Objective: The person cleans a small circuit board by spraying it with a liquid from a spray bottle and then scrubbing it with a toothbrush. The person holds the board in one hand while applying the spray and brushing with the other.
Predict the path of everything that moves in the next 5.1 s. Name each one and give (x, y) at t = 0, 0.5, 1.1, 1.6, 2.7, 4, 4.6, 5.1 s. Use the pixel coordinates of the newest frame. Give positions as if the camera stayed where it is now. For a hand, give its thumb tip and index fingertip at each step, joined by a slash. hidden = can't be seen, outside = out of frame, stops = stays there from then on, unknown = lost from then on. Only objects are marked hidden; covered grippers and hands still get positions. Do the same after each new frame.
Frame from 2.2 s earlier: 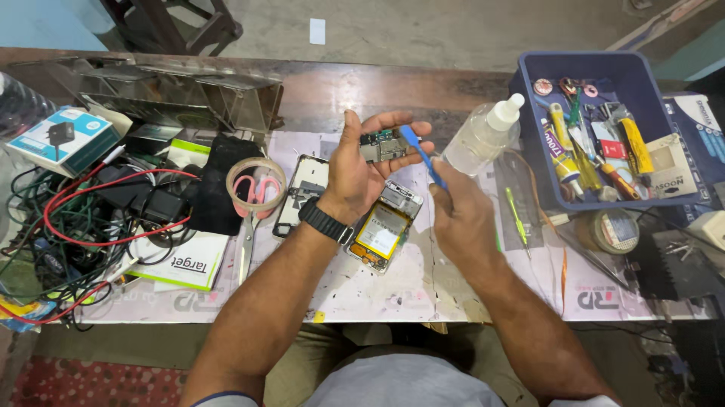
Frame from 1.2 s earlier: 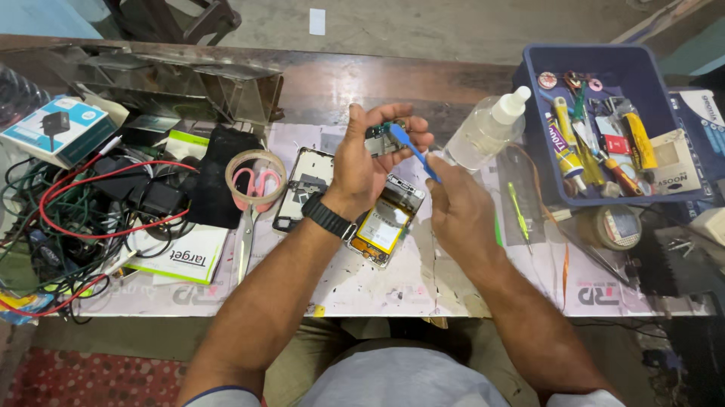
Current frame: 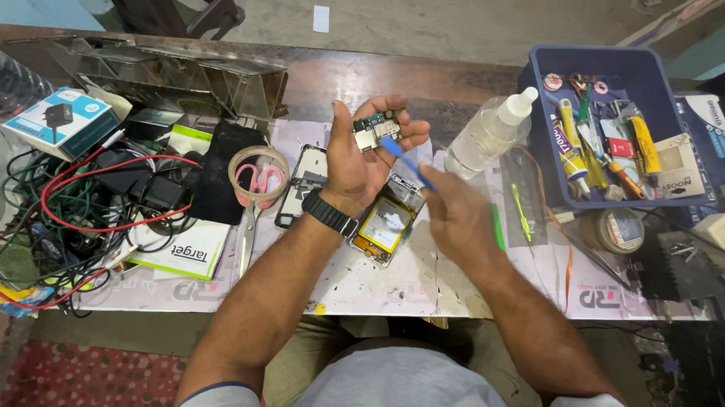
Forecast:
small green circuit board: (376, 130) (376, 132) (374, 129) (379, 130) (386, 140) (387, 143) (390, 141) (393, 142)
blue toothbrush: (410, 166) (408, 164) (423, 153) (402, 165) (417, 154) (411, 157) (418, 155) (418, 153)
left hand: (328, 104)/(399, 105) (337, 108)/(396, 111) (332, 104)/(394, 108) (336, 104)/(402, 108) (352, 101)/(418, 113) (357, 110)/(419, 118) (368, 107)/(417, 116) (370, 108)/(419, 118)
right hand: (423, 195)/(422, 170) (420, 195)/(418, 169) (429, 185)/(429, 162) (421, 192)/(420, 166) (427, 184)/(429, 158) (421, 188)/(422, 160) (424, 184)/(431, 158) (425, 184)/(432, 160)

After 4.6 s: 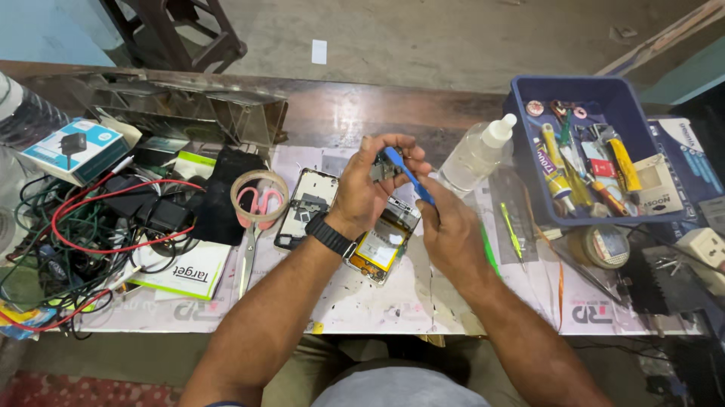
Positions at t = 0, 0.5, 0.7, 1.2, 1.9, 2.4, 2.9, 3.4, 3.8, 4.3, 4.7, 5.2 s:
small green circuit board: (384, 165) (387, 166) (386, 164) (379, 161) (388, 163) (387, 164) (386, 163) (379, 159) (375, 158) (371, 158) (368, 157) (387, 163)
left hand: (363, 135)/(409, 142) (365, 136)/(411, 144) (359, 132)/(409, 140) (345, 130)/(408, 134) (354, 133)/(416, 139) (354, 132)/(416, 139) (354, 129)/(414, 138) (342, 125)/(405, 133) (336, 125)/(404, 132) (327, 122)/(396, 129) (325, 124)/(393, 129) (349, 131)/(416, 139)

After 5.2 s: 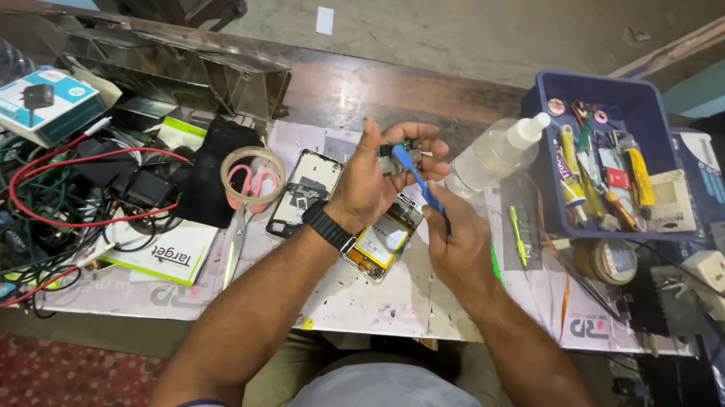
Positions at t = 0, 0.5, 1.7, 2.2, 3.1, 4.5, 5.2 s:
small green circuit board: (399, 156) (399, 166) (380, 146) (417, 153) (393, 157) (397, 161) (400, 163)
blue toothbrush: (419, 180) (415, 184) (415, 182) (439, 159) (409, 177) stops
left hand: (361, 117)/(432, 132) (370, 123)/(435, 137) (327, 103)/(411, 114) (410, 142)/(432, 144) (355, 116)/(422, 132) (363, 121)/(433, 136) (361, 119)/(434, 131)
right hand: (426, 209)/(433, 186) (426, 209)/(432, 186) (424, 210)/(428, 188) (436, 197)/(443, 173) (418, 206)/(424, 180) (421, 208)/(429, 185) (422, 211)/(426, 189)

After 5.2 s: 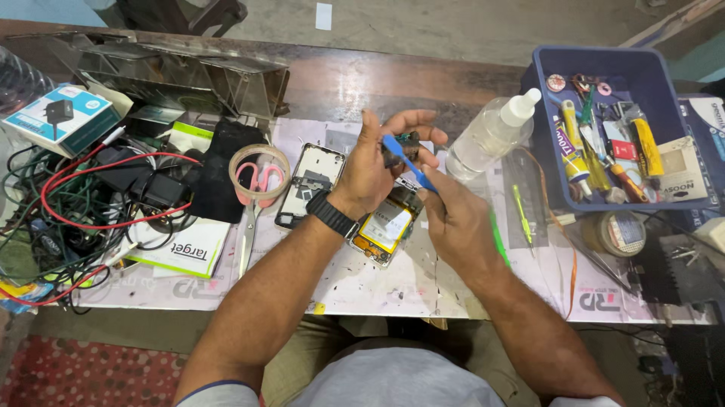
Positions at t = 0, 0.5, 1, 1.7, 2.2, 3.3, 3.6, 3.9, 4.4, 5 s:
small green circuit board: (401, 149) (399, 148) (400, 144) (403, 150) (397, 148) (394, 143) (394, 144) (390, 142) (379, 135) (379, 135)
blue toothbrush: (410, 165) (421, 163) (432, 162) (424, 168) (426, 158) (435, 148) (432, 150) (434, 149) (418, 157) (412, 163)
left hand: (360, 109)/(432, 116) (361, 109)/(430, 116) (378, 132)/(423, 109) (389, 138)/(425, 116) (371, 128)/(424, 113) (352, 101)/(420, 112) (355, 101)/(421, 113) (342, 97)/(416, 111) (325, 95)/(404, 103) (323, 96)/(403, 105)
right hand: (425, 194)/(427, 172) (428, 194)/(431, 173) (448, 192)/(453, 167) (446, 192)/(445, 170) (450, 187)/(452, 163) (448, 181)/(452, 157) (445, 179)/(453, 156) (447, 180)/(454, 157) (439, 186)/(441, 164) (427, 193)/(429, 172)

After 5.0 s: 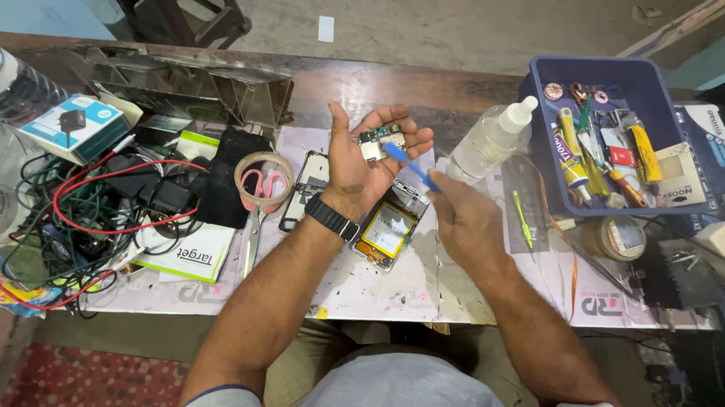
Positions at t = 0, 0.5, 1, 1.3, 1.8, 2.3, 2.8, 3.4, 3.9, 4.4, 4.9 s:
small green circuit board: (381, 141) (381, 142) (380, 142) (379, 141) (377, 141) (377, 142) (380, 147) (389, 150) (388, 149) (390, 147) (405, 165)
blue toothbrush: (413, 168) (399, 177) (398, 176) (403, 172) (426, 158) (431, 163) (428, 160) (425, 164) (430, 162) (465, 144) (471, 156)
left hand: (326, 104)/(404, 113) (327, 107)/(404, 112) (325, 108)/(401, 111) (322, 108)/(400, 109) (320, 108)/(399, 109) (318, 108)/(399, 108) (327, 107)/(404, 114) (343, 107)/(413, 119) (341, 110)/(408, 118) (337, 106)/(411, 117) (356, 116)/(433, 130)
right hand: (428, 199)/(430, 178) (423, 204)/(422, 182) (424, 204)/(421, 182) (427, 198)/(427, 175) (437, 190)/(438, 167) (450, 189)/(449, 168) (442, 189)/(446, 168) (440, 190)/(446, 166) (442, 191)/(447, 168) (468, 179)/(472, 158) (450, 189)/(460, 170)

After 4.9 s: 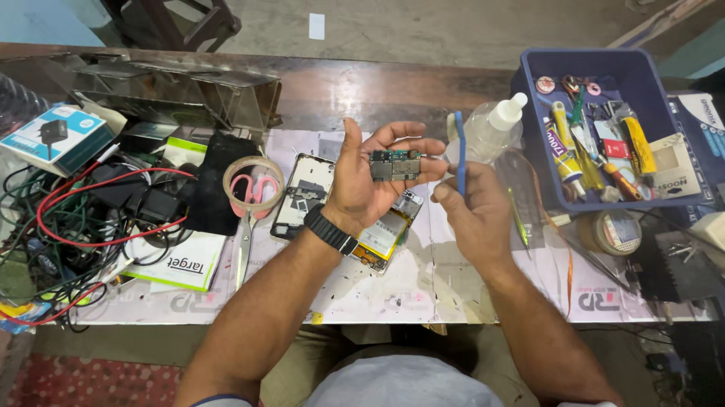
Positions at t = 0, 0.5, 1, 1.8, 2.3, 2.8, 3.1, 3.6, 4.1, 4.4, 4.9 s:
small green circuit board: (394, 165) (381, 158) (386, 155) (381, 154) (380, 155) (372, 149) (370, 146) (379, 155) stops
blue toothbrush: (461, 154) (415, 171) (399, 175) (408, 169) (406, 170) (392, 183) (391, 184) (400, 171) (402, 173) (403, 177) (409, 169)
left hand: (341, 117)/(421, 129) (332, 114)/(405, 121) (343, 113)/(413, 127) (339, 111)/(409, 125) (341, 111)/(408, 125) (325, 108)/(396, 116) (319, 107)/(390, 111) (334, 116)/(408, 124) (345, 116)/(411, 125) (340, 114)/(406, 119) (337, 114)/(408, 118)
right hand: (441, 188)/(450, 169) (422, 195)/(428, 182) (411, 198)/(417, 183) (417, 193)/(425, 181) (418, 192)/(426, 182) (410, 203)/(416, 188) (408, 203)/(412, 190) (409, 196)/(416, 184) (411, 199)/(418, 187) (413, 202)/(417, 191) (415, 196)/(422, 185)

